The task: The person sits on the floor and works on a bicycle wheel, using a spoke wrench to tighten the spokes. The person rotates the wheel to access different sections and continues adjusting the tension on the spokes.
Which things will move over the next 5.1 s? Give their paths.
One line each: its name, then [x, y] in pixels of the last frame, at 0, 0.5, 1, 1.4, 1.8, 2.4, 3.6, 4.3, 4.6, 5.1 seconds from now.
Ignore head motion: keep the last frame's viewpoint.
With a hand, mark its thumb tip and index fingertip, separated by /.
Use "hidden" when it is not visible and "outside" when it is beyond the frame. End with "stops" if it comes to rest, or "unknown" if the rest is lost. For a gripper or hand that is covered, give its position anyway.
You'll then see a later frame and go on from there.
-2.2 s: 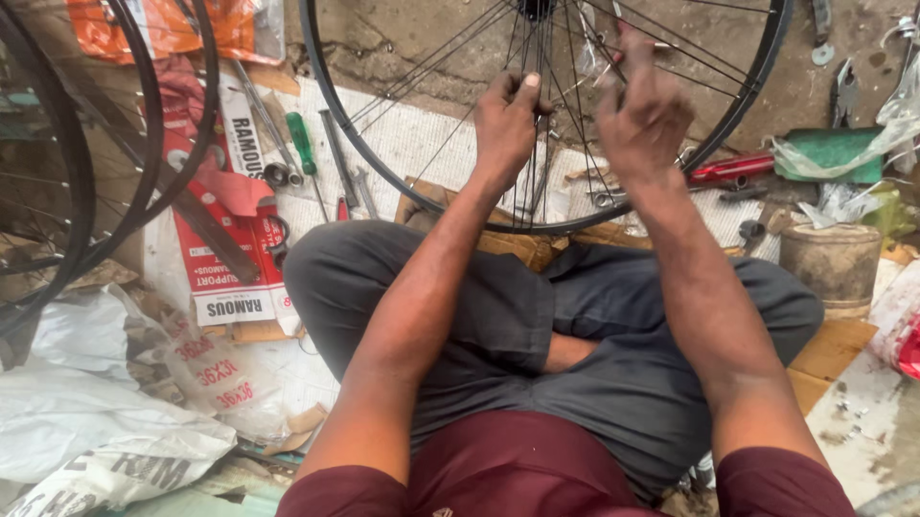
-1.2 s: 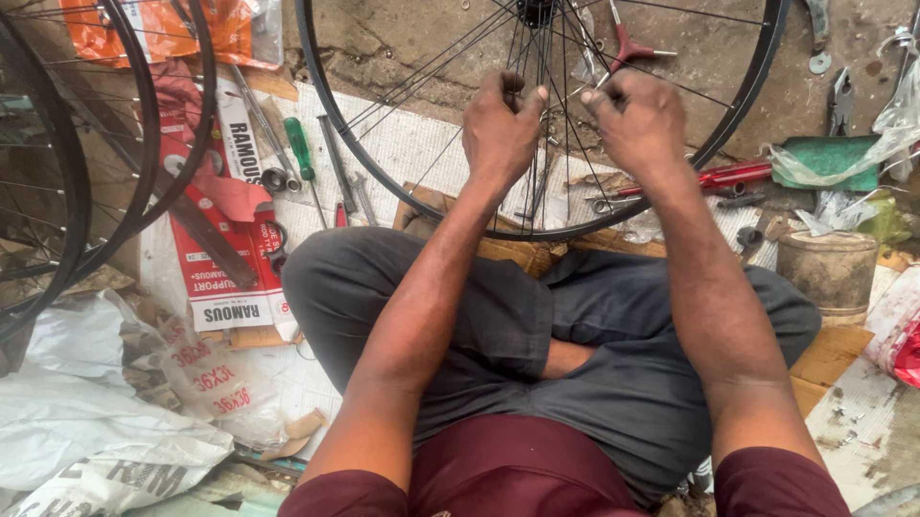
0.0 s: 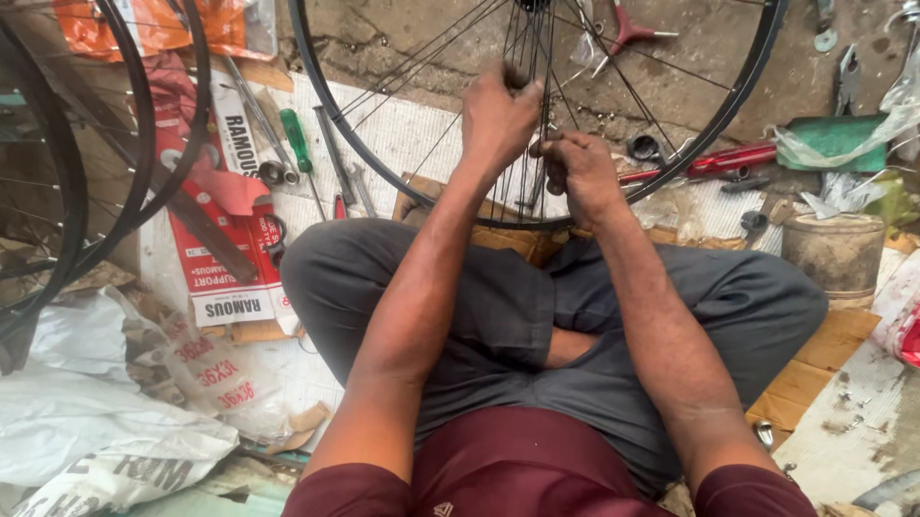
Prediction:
black spoked bicycle wheel: [536, 52] [532, 57] [534, 56] [534, 54] [538, 64] [530, 115] [510, 90] [503, 108] [493, 111] [492, 111]
left hand: [536, 82]/[521, 87] [538, 82]/[527, 95] [553, 88]/[551, 97] [534, 81]/[522, 81] [556, 115]/[558, 105] [544, 125]/[529, 126] [581, 168]/[566, 161] [590, 158]/[579, 154] [585, 159]/[575, 150] [587, 157]/[575, 147]
right hand: [550, 145]/[541, 153] [566, 130]/[559, 142] [550, 130]/[557, 152] [608, 114]/[592, 135] [554, 151]/[569, 149] [560, 160]/[566, 157] [686, 105]/[695, 90] [622, 211]/[629, 195] [615, 211]/[623, 197] [582, 211]/[587, 200]

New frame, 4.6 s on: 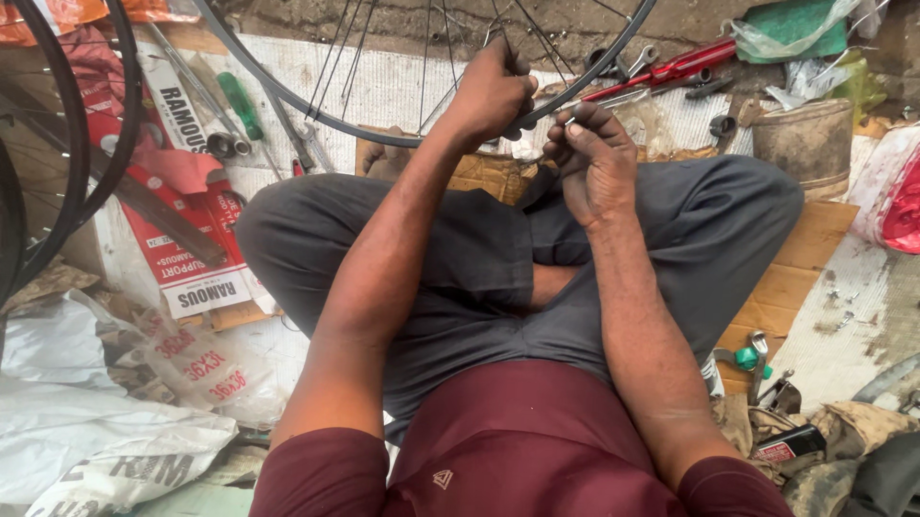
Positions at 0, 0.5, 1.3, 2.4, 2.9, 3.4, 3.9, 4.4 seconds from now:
black spoked bicycle wheel: [428, 40] [430, 42] [428, 43] [420, 21] [416, 20] [416, 8] outside [391, 5]
left hand: [535, 77]/[523, 70] [538, 76]/[524, 68] [538, 75]/[522, 71] [541, 88]/[515, 100] [528, 96]/[516, 100] [523, 101]/[501, 110] [514, 98]/[492, 108] [460, 118]/[449, 118]
right hand: [573, 129]/[579, 111] [543, 137]/[546, 124] [537, 121]/[554, 116] [536, 114]/[545, 111] [530, 125]/[536, 117] [522, 129]/[528, 119] [602, 99]/[603, 88] [591, 109]/[599, 101]

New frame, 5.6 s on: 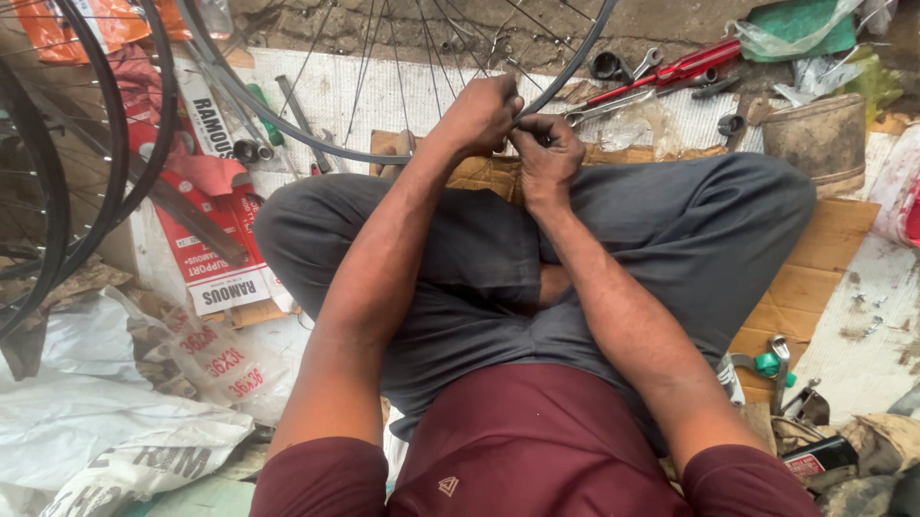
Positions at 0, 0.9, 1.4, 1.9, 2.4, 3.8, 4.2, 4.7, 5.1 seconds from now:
black spoked bicycle wheel: [400, 49] [399, 45] [399, 41] [399, 40] [403, 37] [397, 22] [424, 9] [424, 1] outside
left hand: [519, 97]/[508, 101] [531, 89]/[526, 102] [531, 89]/[524, 103] [534, 89]/[526, 101] [537, 85]/[522, 91] [530, 91]/[518, 91] [465, 133]/[456, 137] [476, 139]/[463, 140] [468, 130]/[443, 139]
right hand: [516, 129]/[522, 122] [531, 119]/[537, 115] [529, 121]/[536, 117] [533, 111]/[541, 105] [535, 110]/[539, 104] [626, 87]/[628, 81] [656, 78]/[660, 71] [635, 68]/[636, 68] [638, 58]/[637, 59]

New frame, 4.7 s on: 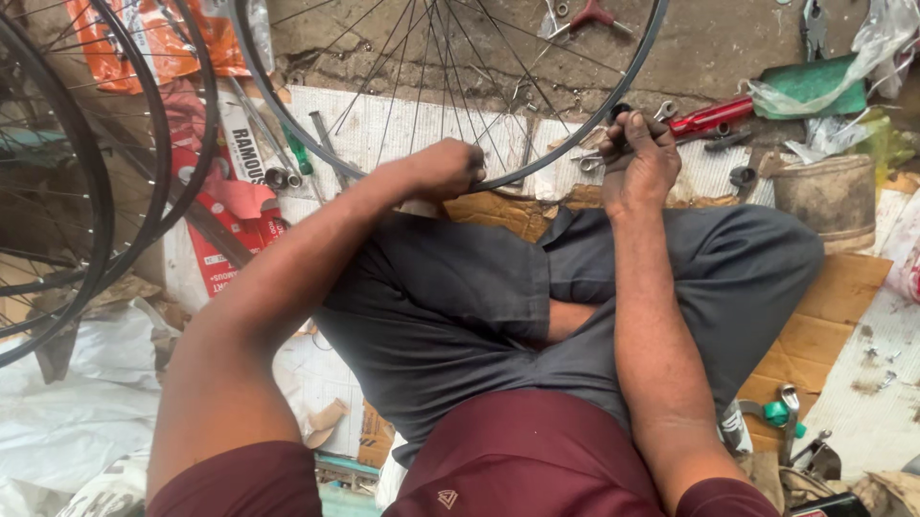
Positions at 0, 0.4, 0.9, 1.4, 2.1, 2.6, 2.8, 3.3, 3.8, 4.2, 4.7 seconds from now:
black spoked bicycle wheel: [446, 52] [436, 45] [437, 19] [449, 8] outside outside outside [442, 14] outside outside [464, 71]
left hand: [487, 175]/[475, 175] [480, 166]/[456, 174] [471, 35]/[445, 19] [476, 43]/[482, 40] [463, 7]/[480, 16] [470, 25]/[460, 40] [464, 31]/[458, 53] [496, 32]/[477, 20] [546, 112]/[529, 108] [564, 145]/[556, 140] [556, 124]/[543, 116]
right hand: [638, 117]/[638, 117] [640, 108]/[639, 109] [548, 46]/[540, 42] outside [575, 119]/[570, 136] [648, 127]/[654, 112] [664, 116]/[666, 105] [650, 123]/[650, 120] [572, 171]/[574, 160] [570, 162]/[582, 154] [552, 156]/[565, 151]

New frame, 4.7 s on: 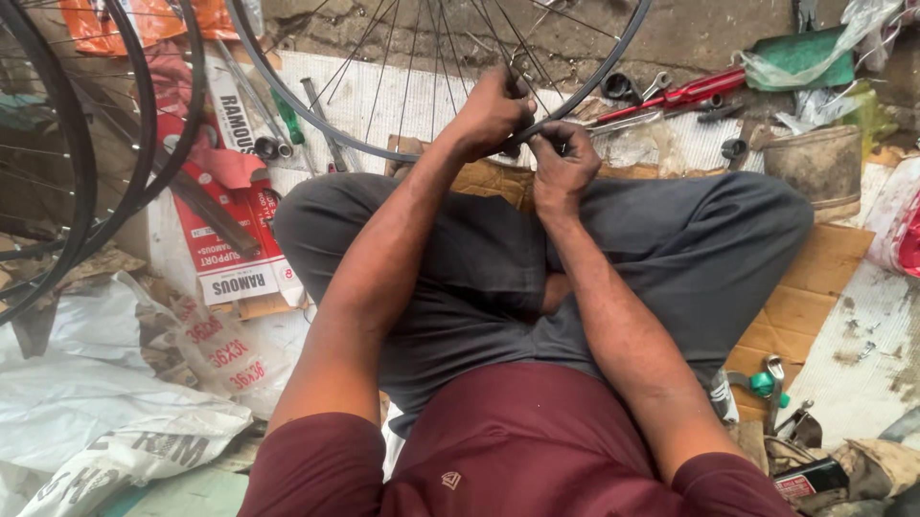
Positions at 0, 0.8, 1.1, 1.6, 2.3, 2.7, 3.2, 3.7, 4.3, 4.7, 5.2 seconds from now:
black spoked bicycle wheel: [443, 46] outside outside outside outside outside outside outside [393, 19] [398, 27] [402, 9]
left hand: [536, 101]/[523, 94] [539, 106]/[519, 90] [536, 114]/[533, 108] [553, 110]/[538, 112] [549, 111]/[532, 116] [543, 119]/[529, 117] [544, 111]/[523, 120] [507, 123]/[482, 124] [501, 98]/[503, 93] [526, 99]/[517, 109] [526, 97]/[521, 109]
right hand: [533, 135]/[545, 129] [537, 137]/[545, 130] [551, 131]/[557, 126] [556, 128]/[560, 120] [549, 133]/[555, 125] [544, 138]/[547, 127] [540, 137]/[543, 130] [561, 126]/[562, 118] [558, 113]/[565, 111] [536, 121]/[542, 113] [531, 119]/[540, 114]

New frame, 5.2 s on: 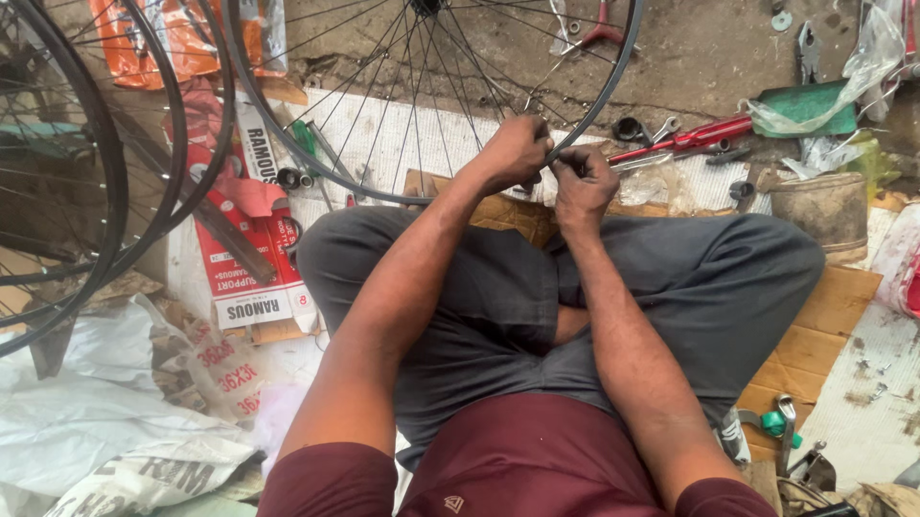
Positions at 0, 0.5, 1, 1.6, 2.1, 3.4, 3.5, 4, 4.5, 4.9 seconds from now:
black spoked bicycle wheel: [431, 52] [428, 47] [433, 33] [437, 22] [440, 2] [446, 17] [458, 25] [481, 16] [481, 16] [466, 25]
left hand: [551, 139]/[545, 150] [549, 142]/[541, 149] [559, 136]/[546, 143] [560, 137]/[546, 140] [567, 135]/[555, 139] [564, 152]/[551, 154] [557, 175]/[542, 175] [491, 178]/[480, 186] [524, 79]/[503, 85] [508, 68]/[488, 67]
right hand: [554, 159]/[563, 155] [555, 161]/[565, 154] [558, 162]/[560, 152] [565, 156]/[568, 146] [571, 158]/[575, 148] [568, 168]/[569, 166] [571, 190]/[571, 188] [653, 154]/[655, 145] [610, 123]/[610, 123] [523, 42]/[516, 44]

